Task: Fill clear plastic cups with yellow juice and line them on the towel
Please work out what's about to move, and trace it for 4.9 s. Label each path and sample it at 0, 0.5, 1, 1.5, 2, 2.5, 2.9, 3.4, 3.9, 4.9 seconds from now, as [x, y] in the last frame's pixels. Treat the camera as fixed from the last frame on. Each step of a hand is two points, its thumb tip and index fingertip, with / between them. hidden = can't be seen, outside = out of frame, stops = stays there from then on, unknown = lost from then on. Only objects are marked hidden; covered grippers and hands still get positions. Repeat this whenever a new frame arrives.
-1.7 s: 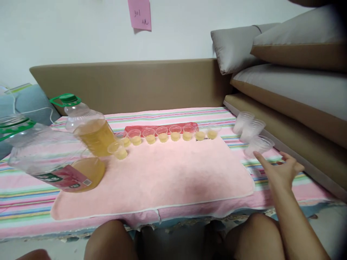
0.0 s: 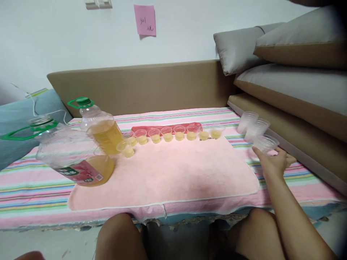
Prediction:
stack of clear plastic cups: [264, 146] [260, 141] [203, 144] [197, 148] [194, 149] [191, 150] [191, 152] [190, 152] [191, 152] [196, 157]
right hand: [253, 150]/[272, 149] [247, 145]/[267, 144] [198, 152]/[208, 142] [193, 158]/[203, 145] [192, 159]/[201, 146] [190, 159]/[198, 148] stops

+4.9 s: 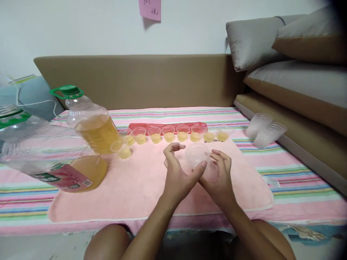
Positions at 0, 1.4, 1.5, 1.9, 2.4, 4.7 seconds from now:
stack of clear plastic cups: [206, 165] [225, 156] [225, 156] [225, 156] [225, 156] [276, 153]
single clear plastic cup: [196, 158] [174, 168] [175, 170] [177, 169] [175, 168] [177, 170]
left hand: [202, 162]/[180, 147] [178, 174]/[166, 154] [178, 176]/[168, 155] [179, 178]/[168, 155] [176, 178]/[164, 151] outside
right hand: [197, 168]/[207, 155] [221, 157]/[234, 148] [221, 157]/[234, 148] [220, 158]/[232, 149] [221, 157]/[232, 149] [262, 153]/[287, 155]

